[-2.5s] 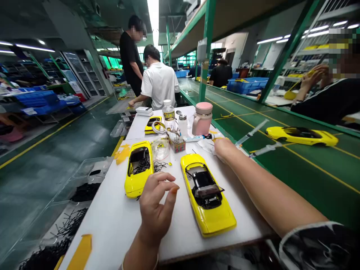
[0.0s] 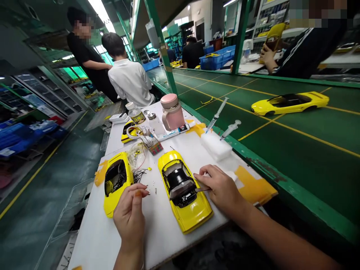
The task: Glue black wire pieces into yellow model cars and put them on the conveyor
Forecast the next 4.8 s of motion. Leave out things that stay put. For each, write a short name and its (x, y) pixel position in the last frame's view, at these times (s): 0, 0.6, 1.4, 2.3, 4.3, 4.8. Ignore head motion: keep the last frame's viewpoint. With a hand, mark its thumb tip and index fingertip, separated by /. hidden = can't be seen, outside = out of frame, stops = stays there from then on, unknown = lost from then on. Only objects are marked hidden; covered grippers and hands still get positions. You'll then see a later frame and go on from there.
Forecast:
metal tweezers: (204, 189) (207, 192) (206, 191) (192, 126) hidden hidden
small black wire pieces: (147, 194) (149, 191) (149, 190) (146, 195) (142, 191) (127, 192)
left hand: (138, 192)/(146, 197) (139, 190)/(145, 195) (138, 190)/(146, 196) (136, 194)/(145, 200) (134, 189)/(140, 192) (122, 194)/(136, 198)
right hand: (209, 180)/(193, 178) (214, 183)/(193, 179) (214, 182)/(193, 177) (190, 129)/(185, 126) unknown

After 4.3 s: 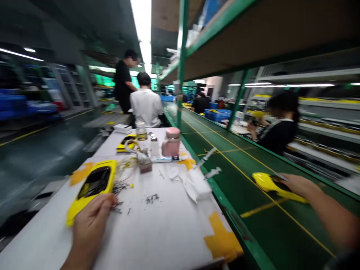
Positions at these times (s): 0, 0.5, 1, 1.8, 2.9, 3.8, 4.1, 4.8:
yellow model car: hidden hidden (175, 238) (154, 219) stops
metal tweezers: hidden hidden (185, 198) (214, 171) (211, 169) (209, 211) (208, 224) (173, 249)
clear glue syringe: (212, 173) (212, 173) (212, 173) (212, 173) (211, 164) (206, 210) (205, 223) (177, 243)
small black wire pieces: (118, 203) (107, 198) hidden hidden hidden hidden hidden hidden
left hand: (113, 198)/(115, 205) (103, 198)/(111, 208) (54, 207)/(77, 210) (128, 185)/(126, 178) (131, 188)/(134, 187) (144, 224)/(159, 205) (149, 226)/(161, 208) (129, 193)/(136, 188)

